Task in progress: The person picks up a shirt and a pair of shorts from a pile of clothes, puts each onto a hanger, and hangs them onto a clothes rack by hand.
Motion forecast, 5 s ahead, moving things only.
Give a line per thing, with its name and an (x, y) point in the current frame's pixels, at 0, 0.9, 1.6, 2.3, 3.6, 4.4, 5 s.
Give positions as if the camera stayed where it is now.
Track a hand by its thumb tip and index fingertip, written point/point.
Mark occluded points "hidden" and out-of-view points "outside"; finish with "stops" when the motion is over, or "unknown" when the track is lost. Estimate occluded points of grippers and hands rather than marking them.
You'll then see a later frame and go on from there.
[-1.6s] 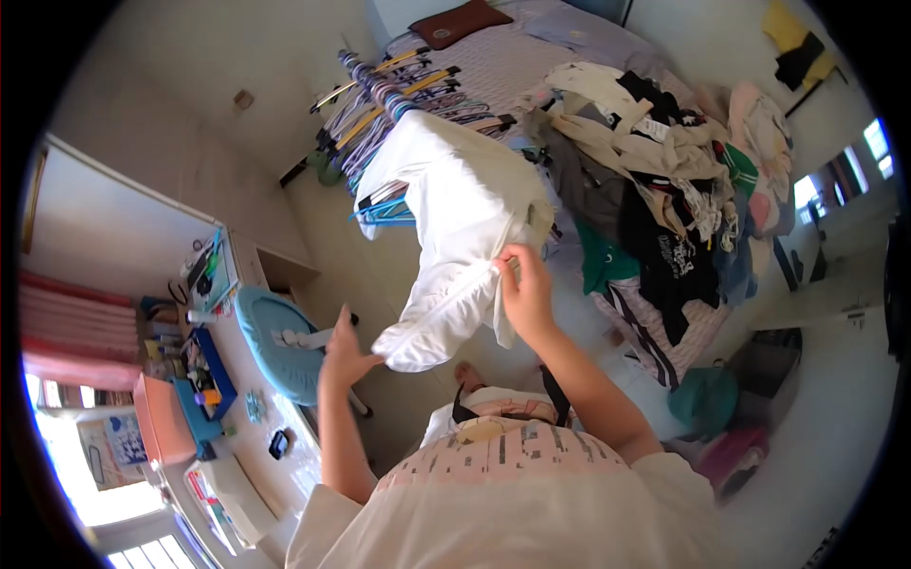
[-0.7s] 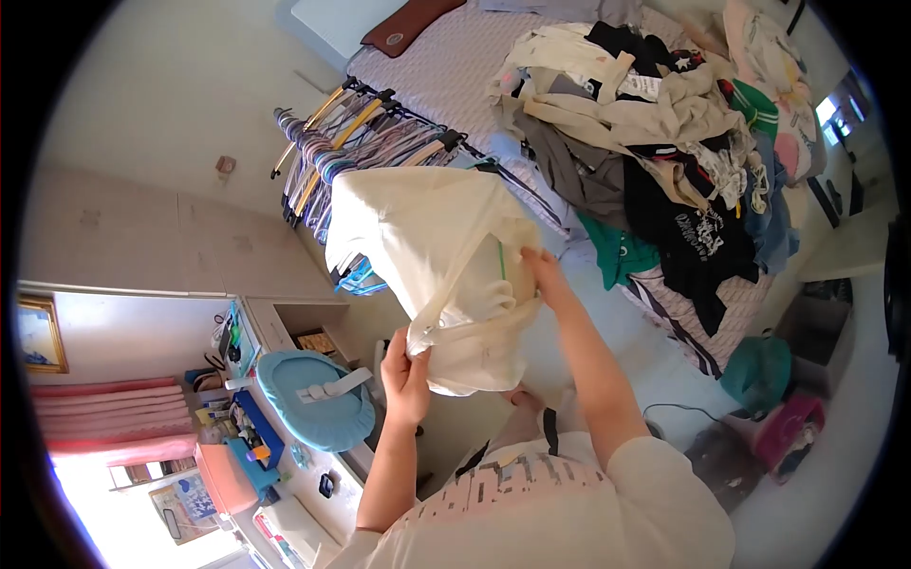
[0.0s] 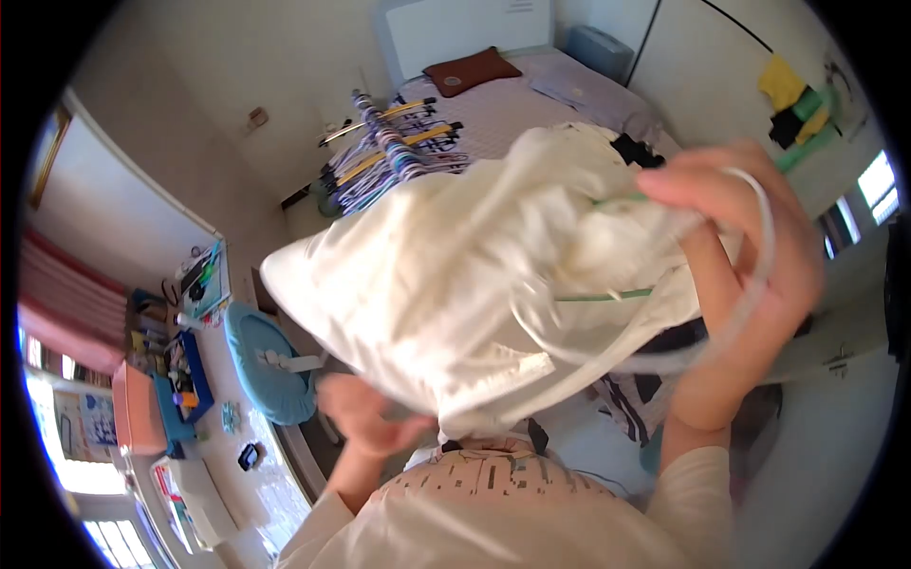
white hooded shirt: (477, 284) (430, 237) (463, 232) (440, 241) (462, 278) (371, 323) (297, 388)
green hanger: (612, 249) (409, 103) (446, 159) (447, 184) (491, 219) (473, 295) (347, 366)
left hand: (433, 428)/(394, 389) (364, 156)/(351, 166) (411, 187)/(395, 178) (448, 316)/(464, 304) (442, 373)/(432, 376) (307, 297)/(312, 302) (361, 369)/(322, 355)
right hand: (692, 221)/(676, 178) (453, 315)/(468, 285) (446, 302)/(474, 298) (462, 314)/(462, 319) (509, 216)/(516, 218) (458, 326)/(456, 319) (335, 385)/(334, 373)

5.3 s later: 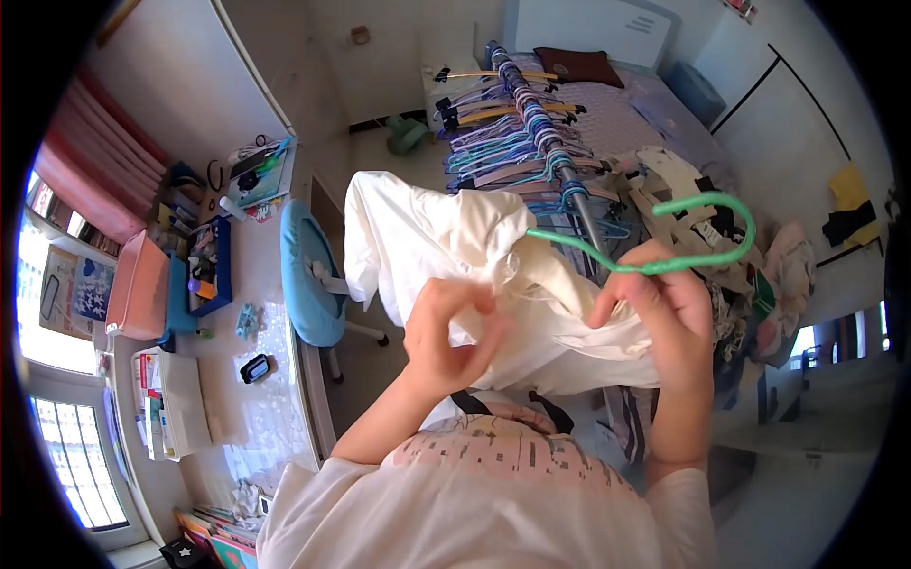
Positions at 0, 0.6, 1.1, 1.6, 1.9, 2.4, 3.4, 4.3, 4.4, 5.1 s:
white hooded shirt: (491, 284) (591, 268) (578, 246) (562, 253) (558, 258) (576, 282) (566, 267) (487, 304) (484, 306) (537, 288)
green hanger: (619, 266) (691, 249) (671, 261) (665, 251) (647, 258) (637, 255) (671, 240) (465, 323) (466, 328) (578, 273)
left hand: (514, 322)/(486, 299) (455, 264)/(456, 272) (595, 279)/(588, 255) (598, 293)/(593, 272) (602, 299)/(598, 280) (564, 301)/(563, 316) (532, 315)/(526, 311) (441, 356)/(445, 319) (427, 349)/(434, 320) (501, 279)/(518, 265)
right hand: (622, 281)/(608, 285) (694, 253)/(686, 255) (676, 263)/(664, 275) (680, 252)/(664, 263) (620, 317)/(647, 275) (605, 308)/(643, 271) (640, 267)/(663, 266) (452, 323)/(450, 318) (449, 326)/(446, 321) (565, 270)/(566, 268)

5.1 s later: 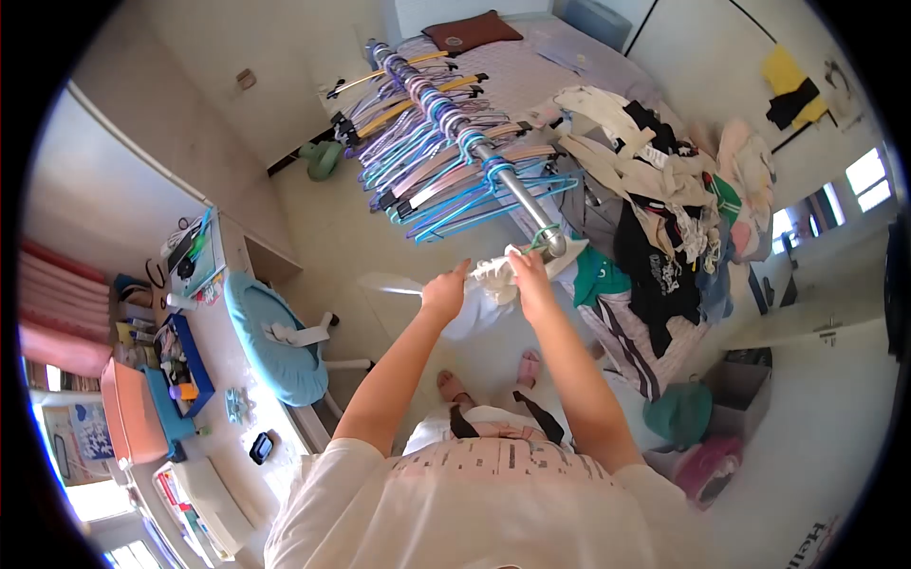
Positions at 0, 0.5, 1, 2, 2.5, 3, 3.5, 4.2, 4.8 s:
white hooded shirt: (491, 282) (502, 244) (512, 208) (566, 264) stops
green hanger: (530, 249) (502, 213) (507, 203) (548, 239) stops
beige shorts: (652, 174) (652, 174) (652, 174) (652, 174) (696, 177) (634, 267) (519, 317) (382, 363) (431, 329)
left hand: (454, 280)/(466, 260) (416, 245)/(436, 225) (424, 233)/(426, 227) (572, 311)/(584, 298) (621, 240)/(621, 241) (663, 248)/(655, 232) (511, 328)/(494, 292) (334, 416)/(337, 335) (451, 424)/(353, 325)
right hand: (515, 251)/(515, 247) (558, 274)/(562, 258) (542, 209)/(546, 199) (661, 214)/(670, 220) (688, 201)/(682, 196) (645, 305)/(631, 284) (607, 228)/(576, 230) (493, 288)/(472, 288) (443, 282)/(436, 251)

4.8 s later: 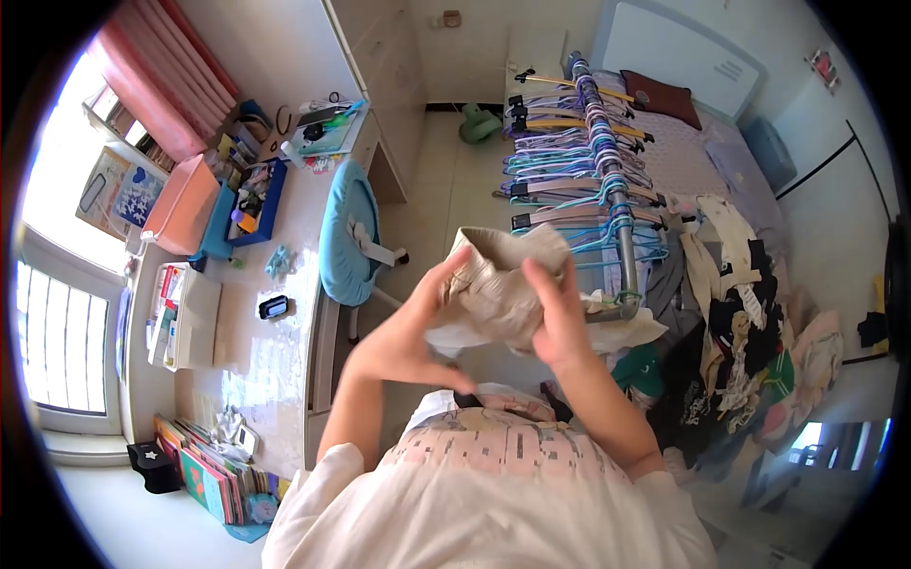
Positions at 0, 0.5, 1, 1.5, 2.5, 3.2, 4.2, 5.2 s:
beige shorts: (501, 292) (460, 269) (408, 307) (404, 341) (437, 305) (456, 339) (412, 323) (453, 326)
blue hanger: (605, 245) (605, 245) (605, 245) (566, 248) (591, 295) (605, 346) (606, 344) (596, 340)
left hand: (463, 374)/(447, 246) (373, 261)/(360, 225) (400, 305)/(393, 294) (387, 328)/(388, 301) (419, 304)/(427, 290) (475, 332)/(477, 324) (416, 344)/(418, 320) (490, 354)/(491, 340)
right hand: (535, 263)/(541, 241) (550, 302)/(571, 255) (566, 239)/(570, 246) (576, 232)/(568, 240) (617, 296)/(611, 274) (585, 416)/(587, 399) (667, 399)/(648, 385) (673, 341)/(634, 342)

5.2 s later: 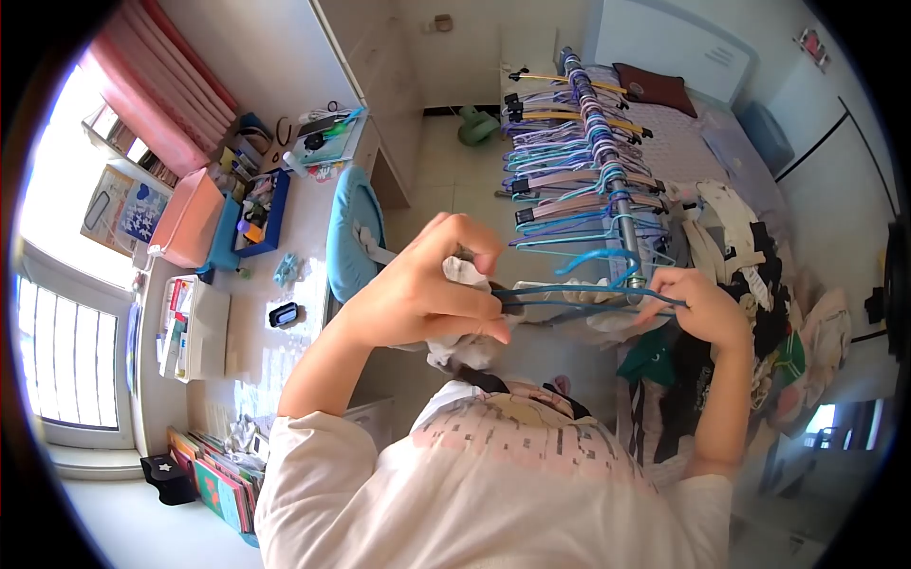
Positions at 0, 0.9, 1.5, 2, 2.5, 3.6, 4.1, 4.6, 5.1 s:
beige shorts: (463, 320) (475, 326) (510, 315) (552, 363) (547, 382) (577, 358) (552, 335) (568, 331) (598, 325)
blue hanger: (598, 292) (559, 300) (502, 256) (569, 431) (556, 422) (601, 339) (544, 272) (565, 293) (545, 281)
left hand: (500, 335)/(500, 320) (478, 314)/(459, 299) (416, 271)/(398, 284) (479, 390)/(483, 398) (516, 352)/(522, 337) (513, 361)/(517, 343) (462, 277)/(462, 263) (505, 293)/(517, 265) (485, 278)/(498, 253)
right hand: (679, 318)/(641, 322) (523, 322)/(509, 288) (608, 319)/(644, 309) (675, 403)/(635, 396) (645, 390)/(634, 413) (649, 307)/(634, 339) (656, 367)/(685, 356) (626, 389)/(675, 377) (674, 376)/(706, 327)

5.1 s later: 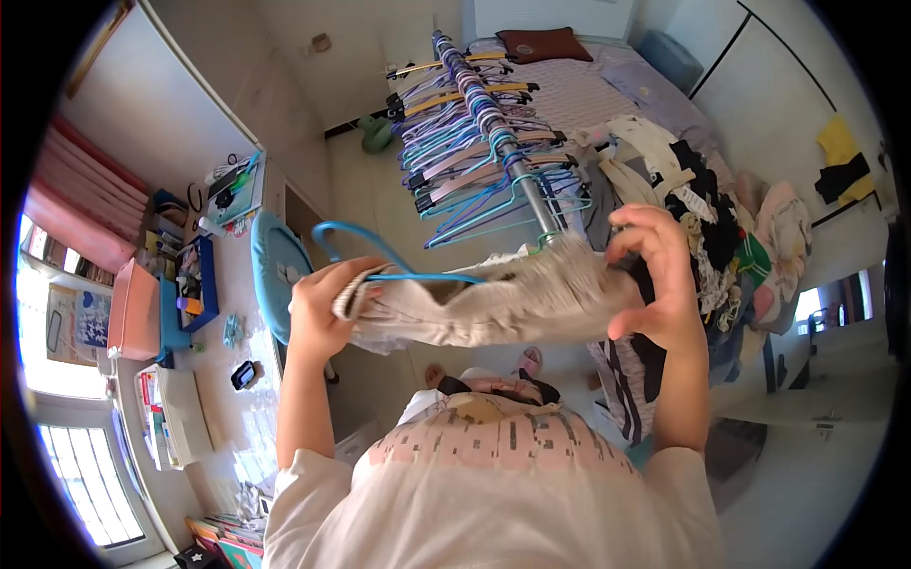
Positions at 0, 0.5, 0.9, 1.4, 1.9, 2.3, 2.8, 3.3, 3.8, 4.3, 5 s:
beige shorts: (491, 302) (476, 298) (435, 307) (436, 334) (438, 334) (433, 325) (359, 257) (320, 329) (383, 279) (456, 250) (557, 232)
blue hanger: (420, 276) (359, 274) (350, 277) (419, 305) (477, 298) (498, 333) (351, 289) (276, 340) (415, 244) (480, 217) (547, 237)
left hand: (374, 289)/(376, 261) (323, 294)/(320, 278) (320, 302)/(322, 289) (376, 304)/(360, 253) (404, 326)/(382, 260) (382, 296)/(365, 264) (395, 381)/(333, 302) (246, 376)/(234, 333) (360, 257)/(377, 217) (420, 248)/(430, 219) (522, 256)/(522, 223)
right hand: (592, 332)/(617, 267) (624, 291)/(628, 279) (594, 290)/(596, 258) (509, 328)/(521, 307) (505, 336)/(502, 305) (495, 338)/(497, 321) (332, 324)/(340, 303) (425, 302)/(419, 301) (494, 308)/(498, 301) (497, 302)/(493, 280) (556, 257)/(569, 230)

